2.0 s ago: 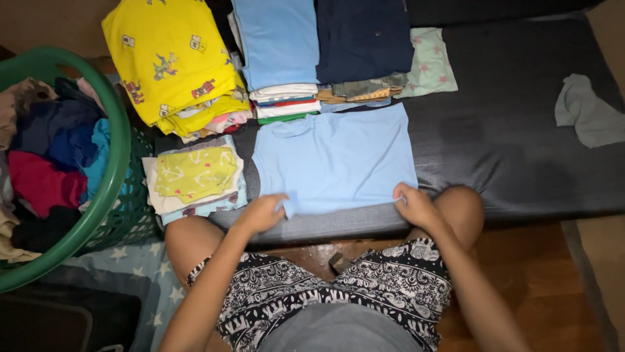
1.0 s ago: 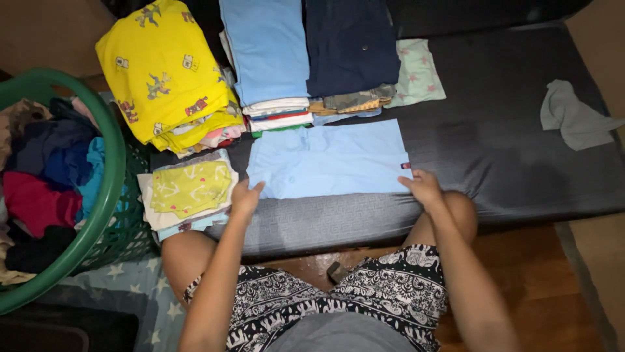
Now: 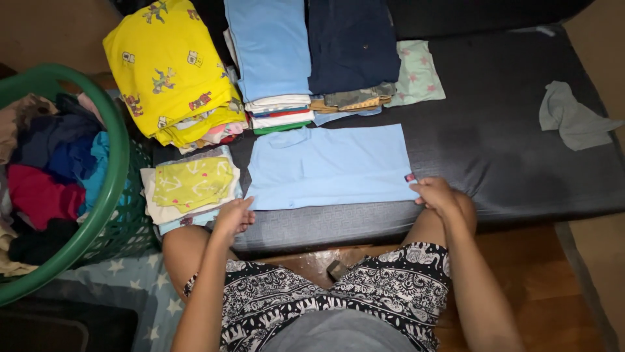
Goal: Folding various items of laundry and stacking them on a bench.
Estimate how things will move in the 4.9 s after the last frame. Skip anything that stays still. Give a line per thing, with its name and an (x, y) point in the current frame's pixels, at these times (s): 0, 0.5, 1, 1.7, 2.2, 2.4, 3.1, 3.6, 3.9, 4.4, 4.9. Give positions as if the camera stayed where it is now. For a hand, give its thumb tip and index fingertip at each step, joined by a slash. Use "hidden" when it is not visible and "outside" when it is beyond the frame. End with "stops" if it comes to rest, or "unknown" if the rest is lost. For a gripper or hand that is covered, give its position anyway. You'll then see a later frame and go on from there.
light blue sleeveless shirt: (330, 168) (329, 172) (330, 172) (330, 172) (329, 173) (330, 178) (331, 191) (330, 187) (329, 181) stops
left hand: (252, 200)/(251, 207) (292, 204)/(287, 191) (310, 203)/(298, 178) (300, 163)/(293, 152) (291, 154)/(279, 139) (270, 148)/(269, 140) (259, 179)/(253, 176) (251, 162)/(236, 159) (254, 160)/(238, 152) (314, 177)/(303, 155) (312, 178)/(301, 158)
right hand: (411, 187)/(414, 191) (350, 195)/(348, 184) (345, 194)/(355, 172) (358, 154)/(362, 133) (374, 141)/(372, 132) (375, 147)/(378, 141) (403, 173)/(406, 167) (404, 156)/(409, 159) (400, 151)/(413, 145) (320, 179)/(324, 157) (378, 167)/(393, 149)

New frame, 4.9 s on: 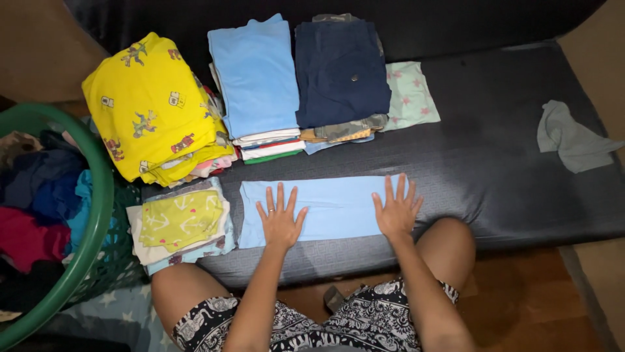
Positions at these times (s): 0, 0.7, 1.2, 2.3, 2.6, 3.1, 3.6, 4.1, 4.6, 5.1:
light blue sleeveless shirt: (327, 208) (318, 210) (285, 215) (280, 215) (280, 215) (279, 215) (277, 210) (304, 205) (338, 148) (349, 76)
left hand: (306, 209)/(294, 188) (290, 217)/(286, 204) (238, 208)/(249, 220) (296, 226)/(296, 209) (302, 216)/(292, 195) (290, 221)/(269, 207) (229, 204)/(264, 180) (268, 186)/(298, 170) (309, 159)/(301, 121) (328, 90)/(313, 51)
right hand: (374, 196)/(389, 177) (369, 200)/(381, 190) (260, 229)/(258, 210) (316, 213)/(323, 215) (317, 216)/(323, 218) (313, 209)/(319, 210) (274, 258)/(273, 253) (332, 205)/(321, 193) (359, 153)/(364, 116) (376, 71)/(395, 30)

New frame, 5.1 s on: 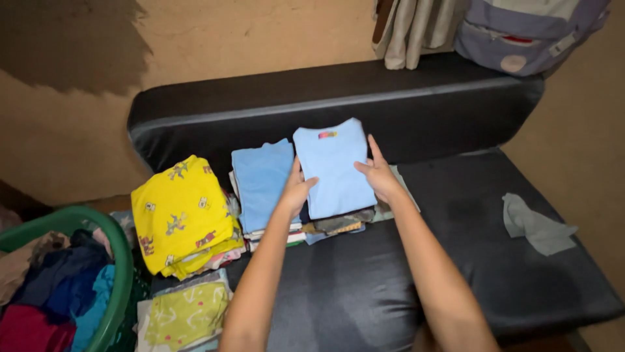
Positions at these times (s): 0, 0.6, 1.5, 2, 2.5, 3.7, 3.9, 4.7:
bright pink shorts: (32, 331) (32, 331) (32, 331) (32, 331) (32, 331) (32, 331) (17, 343) (171, 293)
left hand: (318, 180)/(306, 151) (316, 183)/(304, 152) (336, 176)/(334, 156) (333, 180)/(332, 159) (285, 209)/(283, 189) (77, 336)/(41, 340) (51, 342)/(42, 342) (109, 300)/(113, 300)
right hand: (354, 166)/(366, 137) (366, 179)/(369, 154) (339, 173)/(339, 154) (338, 174)/(339, 155) (294, 191)/(295, 172) (92, 330)/(85, 324) (102, 331)/(94, 324) (184, 296)/(177, 283)

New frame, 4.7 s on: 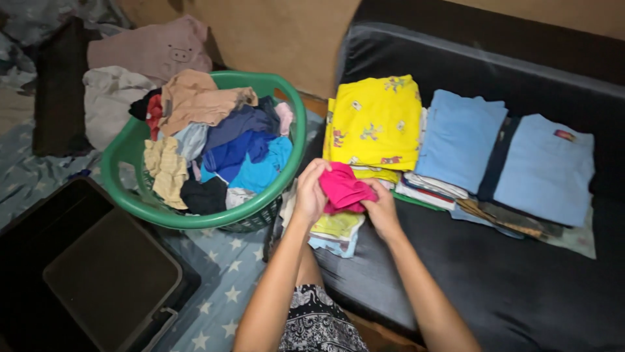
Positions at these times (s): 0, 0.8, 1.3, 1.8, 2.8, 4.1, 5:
bright pink shorts: (344, 188) (412, 246) (400, 230) (398, 233) (394, 253) (442, 256) (437, 253)
left hand: (322, 167)/(325, 169) (413, 229)/(418, 222) (398, 220)/(400, 214) (394, 207)/(399, 201) (401, 232)/(395, 225) (428, 231)/(430, 225) (431, 210)/(422, 192)
right hand: (358, 197)/(357, 183) (421, 242)/(425, 231) (449, 239)/(452, 231) (418, 268)/(430, 250) (440, 271)/(425, 269) (520, 282)/(515, 275) (515, 272)/(527, 252)

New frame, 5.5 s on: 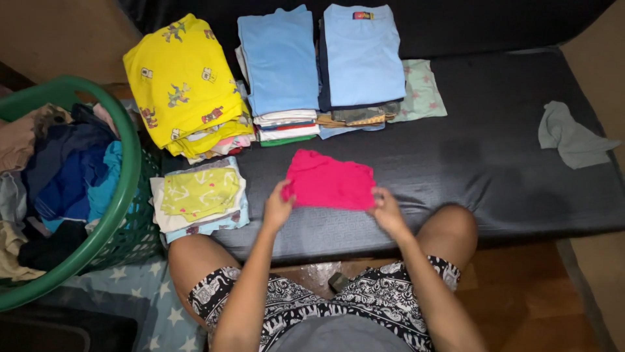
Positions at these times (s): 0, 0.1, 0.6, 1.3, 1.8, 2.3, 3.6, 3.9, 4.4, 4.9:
bright pink shorts: (329, 182) (329, 190) (332, 191) (339, 183) (345, 190) (347, 186) (312, 193) (254, 185) (162, 193) (162, 196)
left hand: (295, 196)/(288, 180) (291, 204)/(282, 189) (304, 187)/(304, 180) (312, 181)/(306, 156) (367, 210)/(363, 189) (328, 177)/(337, 177) (312, 197)/(310, 187) (268, 194)/(262, 180) (192, 201)/(164, 195) (179, 211)/(135, 208)
right hand: (367, 211)/(369, 189) (368, 219)/(371, 204) (365, 191)/(373, 186) (368, 185)/(382, 179) (387, 194)/(392, 193) (352, 190)/(365, 167) (330, 193)/(333, 184) (294, 188)/(289, 185) (210, 190)/(209, 175) (223, 196)/(225, 181)

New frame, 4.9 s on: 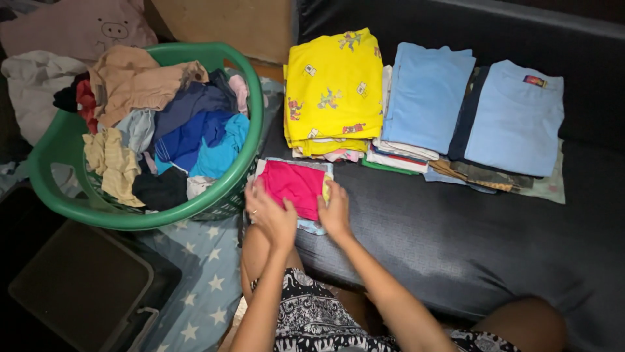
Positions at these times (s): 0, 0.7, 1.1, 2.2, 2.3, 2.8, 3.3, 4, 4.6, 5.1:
bright pink shorts: (292, 188) (282, 196) stops
black shorts: (159, 189) (159, 189) (159, 189) (175, 187) (172, 187) (225, 186) (332, 194) (458, 245) (432, 239) (418, 237)
left hand: (283, 200)/(250, 183) (304, 197)/(295, 176) (246, 169)/(239, 155) (197, 195)/(195, 190) (197, 198)/(189, 182) (236, 181)/(242, 164) (294, 186)/(310, 185) (433, 228)/(432, 218) (382, 215)/(384, 208) (387, 238)/(392, 226)
right hand: (321, 198)/(328, 184) (308, 207)/(310, 184) (262, 174)/(262, 149) (219, 201)/(215, 179) (220, 202)/(217, 179) (238, 199)/(237, 162) (367, 179)/(364, 168) (488, 235)/(480, 232) (487, 207)/(499, 183) (415, 301)/(426, 267)

